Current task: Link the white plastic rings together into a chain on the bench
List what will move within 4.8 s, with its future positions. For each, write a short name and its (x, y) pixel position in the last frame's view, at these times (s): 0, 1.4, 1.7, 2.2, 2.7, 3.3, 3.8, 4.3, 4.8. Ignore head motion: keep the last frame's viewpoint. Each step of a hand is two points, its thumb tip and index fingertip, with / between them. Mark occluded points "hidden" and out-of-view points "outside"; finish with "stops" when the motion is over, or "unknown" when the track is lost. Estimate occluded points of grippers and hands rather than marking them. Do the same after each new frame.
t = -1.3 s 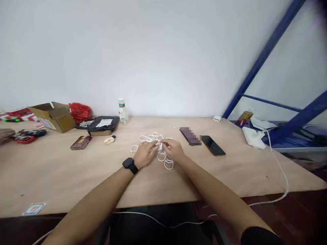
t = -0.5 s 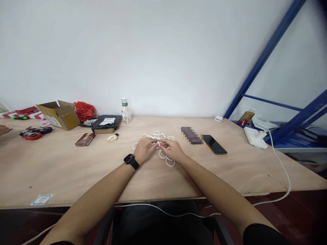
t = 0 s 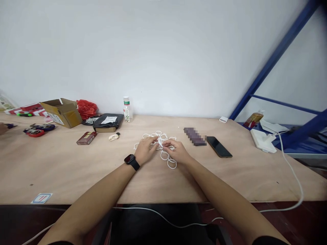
white plastic ring: (160, 142) (167, 146) (168, 154) (166, 150) (157, 165) (153, 165) stops
left hand: (158, 144)/(160, 137) (161, 145)/(162, 145) (162, 144)/(161, 144) (160, 145)/(160, 144) (154, 158)/(156, 159) (157, 152)/(157, 152) (161, 147)/(163, 146) (161, 146)/(161, 147) (146, 141)/(145, 140)
right hand: (164, 147)/(162, 145) (164, 145)/(160, 144) (163, 144)/(160, 143) (163, 144)/(160, 140) (166, 150)/(164, 149) (165, 152)/(164, 152) (162, 146)/(161, 147) (162, 146)/(161, 148) (159, 151)/(160, 152)

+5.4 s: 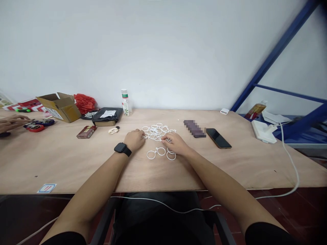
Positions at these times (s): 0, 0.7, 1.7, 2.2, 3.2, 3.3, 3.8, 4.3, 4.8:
white plastic ring: (161, 151) (161, 151) (161, 151) (161, 152) (154, 153) stops
white plastic ring: (145, 137) (159, 136) (154, 142) hidden hidden hidden hidden hidden hidden
white plastic ring: hidden hidden hidden (171, 141) (162, 139) (162, 140) (161, 141) (159, 140) (156, 145)
left hand: (144, 137)/(144, 136) (160, 140)/(158, 139) (159, 145)/(159, 140) (164, 156)/(163, 149) (162, 143)/(161, 142) (162, 143)/(160, 143) (161, 142)/(158, 144) (160, 141)/(160, 133) (157, 145)/(159, 145)
right hand: (163, 141)/(162, 141) (160, 140)/(159, 135) (164, 137)/(161, 133) (170, 139)/(167, 136) (167, 136)/(164, 138) (164, 137)/(162, 139) (163, 140)/(160, 140) (162, 139)/(158, 139) (172, 134)/(169, 133)

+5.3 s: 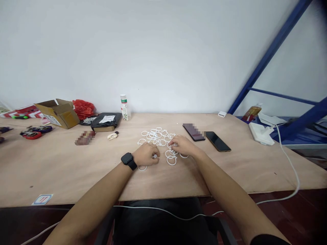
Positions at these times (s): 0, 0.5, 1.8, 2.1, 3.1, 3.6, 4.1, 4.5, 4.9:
white plastic ring: (172, 148) (165, 144) (161, 149) (160, 151) (160, 155) (160, 155) (160, 155) (160, 155) (157, 159)
left hand: (157, 159)/(158, 158) (161, 147)/(163, 142) (162, 145)/(160, 147) (155, 140)/(154, 144) (149, 138)/(149, 137) (158, 143)/(157, 143) (154, 142)/(154, 143) (153, 150)/(155, 148) (162, 161)/(160, 157)
right hand: (172, 146)/(169, 146) (166, 141)/(163, 140) (162, 146)/(161, 147) (161, 148)/(160, 151) (163, 143)/(161, 140) (162, 144)/(162, 145) (163, 142)/(163, 136) (172, 147)/(169, 146) (168, 146)/(167, 147)

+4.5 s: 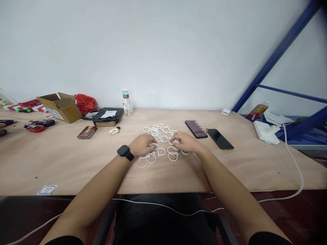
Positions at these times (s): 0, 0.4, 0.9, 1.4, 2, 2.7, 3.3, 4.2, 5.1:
white plastic ring: (172, 150) (171, 145) (165, 144) (162, 144) (157, 149) hidden hidden hidden hidden
white plastic ring: (173, 157) (173, 157) (173, 157) (173, 157) (173, 157) (162, 143) (159, 149) hidden hidden
white plastic ring: hidden hidden hidden hidden (176, 146) (176, 146) (176, 146) (165, 145) (164, 144)
left hand: (155, 146)/(156, 144) (164, 158)/(161, 153) (164, 144)/(164, 142) (161, 141)/(163, 141) (156, 146)/(159, 146) (166, 148)/(166, 140) (160, 151)/(162, 145) (164, 142)/(165, 142) (164, 141)/(164, 140)
right hand: (174, 144)/(171, 143) (170, 143)/(169, 143) (163, 140)/(164, 139) (164, 141)/(162, 139) (170, 137)/(172, 134) (166, 144)/(166, 144) (172, 139)/(171, 138) (165, 142)/(162, 142) (165, 140)/(162, 140)

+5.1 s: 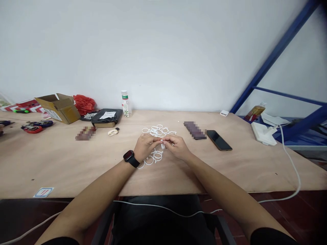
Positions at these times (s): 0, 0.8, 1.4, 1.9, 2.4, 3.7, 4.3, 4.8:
white plastic ring: (162, 145) (152, 140) hidden hidden hidden hidden hidden hidden
white plastic ring: (184, 151) (184, 151) (183, 151) (163, 144) (162, 145) (163, 148) (163, 148) hidden
white plastic ring: hidden (170, 142) (170, 142) hidden hidden (171, 144) (169, 136) (160, 141)
left hand: (163, 142)/(162, 141) (157, 138)/(157, 137) (160, 152)/(159, 149) (163, 143)/(162, 144) (162, 142)/(160, 143) (156, 141)/(156, 137) (157, 138)/(157, 135) (163, 147)/(163, 137)
right hand: (163, 141)/(160, 141) (173, 138)/(172, 136) (180, 148)/(180, 149) (163, 142)/(161, 142) (164, 141)/(159, 141) (178, 142)/(171, 140) (173, 137)/(171, 136) (164, 141)/(161, 140)

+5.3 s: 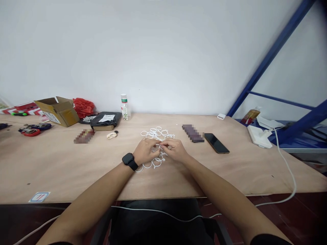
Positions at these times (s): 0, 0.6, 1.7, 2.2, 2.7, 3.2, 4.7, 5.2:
white plastic ring: (158, 146) (162, 151) (164, 151) hidden hidden hidden hidden hidden
white plastic ring: hidden (169, 138) (164, 142) (160, 144) (160, 144) (160, 148) hidden hidden
left hand: (160, 149)/(163, 145) (159, 154)/(161, 151) (161, 147)/(162, 137) (161, 147)/(163, 139) (162, 146)/(164, 141) (162, 154)/(159, 153) (158, 141)/(160, 136) (157, 140)/(158, 141)
right hand: (162, 145)/(159, 146) (175, 139)/(171, 134) (171, 136)/(168, 134) (162, 143)/(159, 143) (162, 143)/(160, 143) (169, 145)/(161, 143) (161, 144)/(158, 139) (160, 148)/(159, 146)

